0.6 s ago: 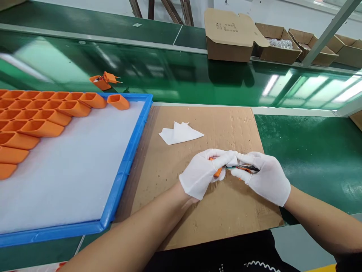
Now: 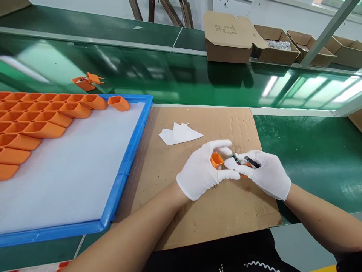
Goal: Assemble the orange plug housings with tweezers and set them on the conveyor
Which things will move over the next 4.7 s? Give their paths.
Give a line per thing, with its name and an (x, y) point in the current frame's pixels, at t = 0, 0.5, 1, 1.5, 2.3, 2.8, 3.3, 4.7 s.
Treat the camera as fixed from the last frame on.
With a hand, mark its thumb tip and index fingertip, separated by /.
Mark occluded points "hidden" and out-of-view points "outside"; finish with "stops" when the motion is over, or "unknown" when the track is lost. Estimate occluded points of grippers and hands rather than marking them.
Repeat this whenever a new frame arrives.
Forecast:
metal tweezers: (252, 162) (262, 149) (256, 157) (253, 165) (271, 150) (267, 163) (271, 163) (244, 179)
orange plug housing: (217, 159) (219, 159) (219, 168) (222, 172) (220, 157) (225, 156) (224, 147) (230, 163)
orange plug cap with wired circuit board: (236, 164) (244, 159) (238, 165) (239, 172) (250, 155) (251, 157) (254, 154) (240, 166)
left hand: (239, 172)/(228, 146) (233, 162)/(232, 146) (238, 150)/(228, 167) (243, 157)/(229, 170) (227, 163)/(228, 141) (224, 159)/(236, 146) (232, 152)/(231, 150) (233, 169)/(236, 155)
right hand: (235, 166)/(235, 164) (239, 157)/(234, 152) (234, 167)/(233, 163) (237, 168)/(237, 172) (246, 155)/(242, 148) (252, 158)/(244, 155) (256, 155)/(248, 152) (253, 161)/(243, 163)

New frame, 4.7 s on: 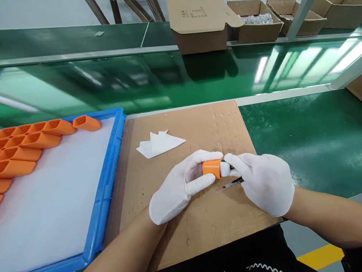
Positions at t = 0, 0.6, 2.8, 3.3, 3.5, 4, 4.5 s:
metal tweezers: (233, 183) (232, 196) (279, 132) (289, 176) (257, 168) (224, 160) (224, 162)
orange plug housing: (212, 168) (214, 162) (203, 168) (201, 166) (201, 165) (203, 163) (206, 163)
orange plug cap with wired circuit board: (227, 168) (223, 161) (219, 157) (218, 155) (218, 155) (219, 155) (222, 155)
left hand: (216, 176)/(220, 158) (223, 170)/(223, 148) (218, 183)/(207, 161) (213, 181)/(200, 162) (214, 178)/(203, 158) (220, 175)/(210, 152) (222, 173)/(212, 152)
right hand: (240, 161)/(231, 164) (236, 173)/(220, 151) (255, 142)/(248, 134) (299, 182)/(265, 159) unknown

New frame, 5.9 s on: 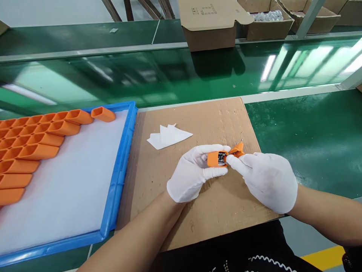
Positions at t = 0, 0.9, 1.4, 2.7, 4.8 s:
metal tweezers: (243, 162) (237, 160) (237, 160) (236, 144) hidden
orange plug housing: (216, 159) (214, 157) (215, 156) (209, 146) (197, 87)
orange plug cap with wired circuit board: (232, 153) (231, 152) (230, 150) (225, 148) (203, 85)
orange plug housing: (38, 152) (38, 152) (38, 152) hidden (190, 153)
orange plug cap with wired circuit board: hidden hidden hidden outside (347, 48)
left hand: (228, 173)/(222, 150) (226, 171)/(219, 149) (226, 171)/(220, 149) (218, 145)/(218, 137) (209, 149)/(197, 147)
right hand: (248, 163)/(232, 160) (252, 165)/(238, 165) (250, 164)/(236, 165) (218, 161)/(219, 151) (287, 77)/(291, 76)

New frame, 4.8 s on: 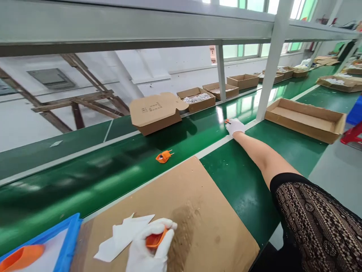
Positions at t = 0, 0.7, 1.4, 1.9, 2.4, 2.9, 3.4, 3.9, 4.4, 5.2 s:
metal tweezers: hidden (206, 221) (217, 233) (209, 212) (209, 211) (208, 211) (209, 212) (212, 201) (210, 197) (214, 207)
orange plug housing: (156, 240) (148, 257) (173, 256) (152, 268) (162, 267) (158, 264) (159, 249) (158, 249) (157, 245) (165, 240)
orange plug cap with wired circuit board: (227, 121) outside (172, 248) (147, 269) (167, 252) (155, 263) (168, 241) (172, 236) (173, 234) (177, 228)
left hand: (174, 224)/(161, 228) (180, 239)/(182, 219) (197, 244)/(201, 228) (170, 226)/(184, 224) (182, 226)/(193, 232) (176, 223)/(188, 235) (188, 225)/(188, 218) (182, 236)/(174, 211) (181, 234)/(168, 217) (185, 242)/(168, 214)
right hand: (223, 128)/(226, 125) (194, 221)/(173, 210) (208, 222)/(175, 230) (191, 227)/(179, 204) (191, 233)/(184, 226) (189, 234)/(184, 218) (195, 226)/(185, 222) (195, 230)/(193, 217) (195, 228)/(191, 212) (200, 216)/(187, 212)

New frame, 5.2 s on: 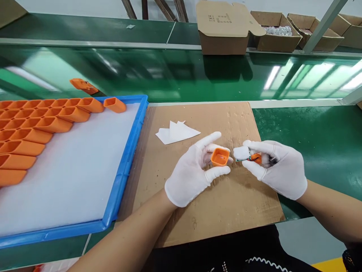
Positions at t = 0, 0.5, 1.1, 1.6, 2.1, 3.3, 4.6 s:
metal tweezers: (271, 160) (266, 173) (258, 180) (248, 190) (246, 182) (238, 193) (252, 217)
orange plug housing: (220, 156) (220, 159) (221, 165) (225, 169) (221, 159) (225, 164) (233, 171)
orange plug cap with wired circuit board: (246, 155) (242, 160) (239, 164) (240, 168) (236, 160) (230, 162) (234, 170)
left hand: (230, 169)/(221, 137) (226, 170)/(229, 150) (229, 176)/(233, 154) (232, 178)/(238, 159) (230, 172)/(230, 148) (234, 172)/(233, 154) (246, 184)/(235, 163)
right hand: (249, 159)/(240, 147) (247, 160)/(237, 154) (243, 163)/(235, 154) (245, 165)/(236, 164) (238, 171)/(235, 143) (244, 171)/(231, 162) (246, 173)/(238, 174)

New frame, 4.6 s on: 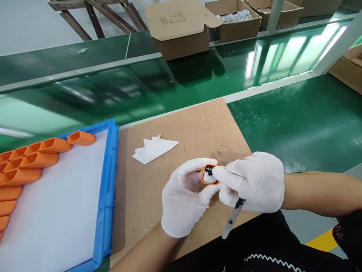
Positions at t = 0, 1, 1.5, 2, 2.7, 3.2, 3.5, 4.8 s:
metal tweezers: (234, 215) (239, 206) (243, 176) (246, 133) (240, 161) (240, 158) (247, 152) (242, 157)
orange plug housing: (210, 175) (210, 178) (203, 170) (203, 172) (213, 180) (195, 171) (190, 162) (196, 164)
orange plug cap with wired circuit board: (211, 173) (216, 169) (214, 165) (222, 153) (230, 175) (222, 166) (223, 160) (220, 152)
left hand: (226, 184)/(211, 165) (224, 186)/(210, 164) (217, 178)/(205, 158) (213, 187)/(209, 160) (224, 192)/(225, 172) (202, 186)/(212, 169) (199, 175)/(200, 152) (208, 175)/(199, 150)
right hand: (222, 173)/(218, 175) (222, 167)/(225, 172) (216, 163)/(210, 165) (217, 143)/(217, 150) (221, 161)/(205, 154) (219, 169)/(208, 152) (222, 157)/(213, 145) (232, 151)/(211, 147)

